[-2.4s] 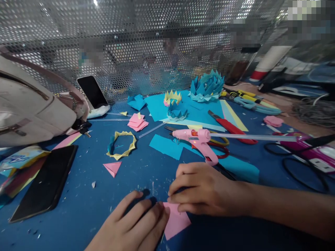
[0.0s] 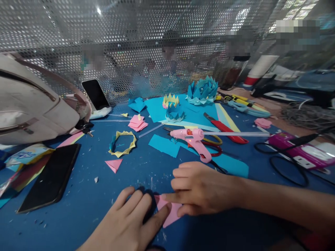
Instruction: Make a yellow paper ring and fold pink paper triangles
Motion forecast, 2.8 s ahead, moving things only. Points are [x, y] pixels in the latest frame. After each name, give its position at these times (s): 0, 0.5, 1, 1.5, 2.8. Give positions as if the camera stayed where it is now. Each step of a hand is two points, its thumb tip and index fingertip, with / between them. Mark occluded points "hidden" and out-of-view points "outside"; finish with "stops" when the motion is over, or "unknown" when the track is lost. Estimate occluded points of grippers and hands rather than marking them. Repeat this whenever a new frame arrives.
pink paper piece: [169, 209] [168, 210] [172, 212] [158, 219] [160, 209]
left hand: outside/[170, 206] outside/[169, 204] [165, 217]/[171, 212] [154, 200]/[172, 212] [157, 204]/[164, 206]
right hand: [178, 216]/[164, 200] [170, 212]/[169, 201] [171, 199]/[177, 198] [168, 205]/[169, 201] [175, 211]/[173, 202]

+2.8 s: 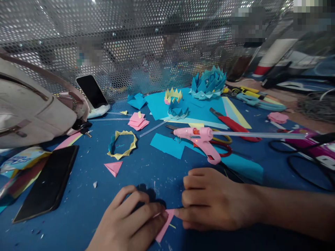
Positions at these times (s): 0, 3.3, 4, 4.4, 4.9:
pink paper piece: [165, 222] [160, 228] [160, 228] [161, 226] [166, 230]
left hand: [161, 217]/[169, 218] outside/[163, 239] outside/[163, 237] outside/[162, 240] [159, 230]/[165, 232]
right hand: [182, 224]/[179, 212] [165, 247]/[149, 214] outside/[163, 222] [189, 248]/[177, 221] unknown

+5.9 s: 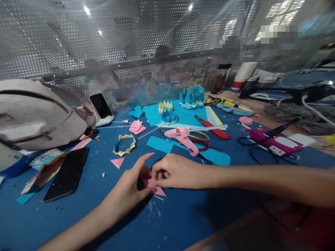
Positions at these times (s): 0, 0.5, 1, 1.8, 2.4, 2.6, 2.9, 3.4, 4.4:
left hand: [154, 185]/[154, 155] [151, 182]/[155, 154] [154, 184]/[153, 182] [148, 181]/[152, 187] [152, 193]/[152, 190] [157, 204]/[157, 194] [158, 205]/[159, 193] [156, 204]/[157, 192] [157, 201]/[158, 193]
right hand: [153, 185]/[158, 185] [153, 181]/[161, 180] [158, 179]/[156, 181] [160, 186]/[156, 181] [161, 176]/[172, 179] [160, 179]/[166, 179] [159, 185]/[158, 182] [157, 180]/[157, 180] [158, 180]/[161, 184]

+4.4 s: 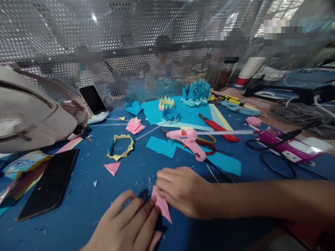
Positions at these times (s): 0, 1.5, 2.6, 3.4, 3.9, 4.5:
left hand: [161, 226]/[161, 210] [165, 227]/[171, 211] [159, 223]/[171, 217] [159, 232]/[171, 218] [155, 227]/[170, 223] [159, 223]/[171, 218]
right hand: [160, 193]/[164, 196] [166, 199]/[169, 196] stops

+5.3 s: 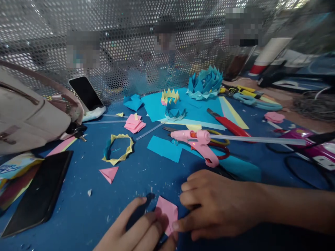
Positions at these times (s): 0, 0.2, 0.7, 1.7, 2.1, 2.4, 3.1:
pink paper piece: [167, 213] [167, 213] [172, 230] [170, 224] stops
left hand: [163, 243]/[175, 233] [162, 240]/[174, 231] [171, 234]/[175, 228] [173, 232]/[164, 237] [164, 230]/[164, 240] [166, 236]/[165, 239] [161, 226]/[160, 238]
right hand: [191, 240]/[176, 228] [187, 217]/[177, 212] [186, 241]/[178, 222] outside/[181, 241] outside outside outside

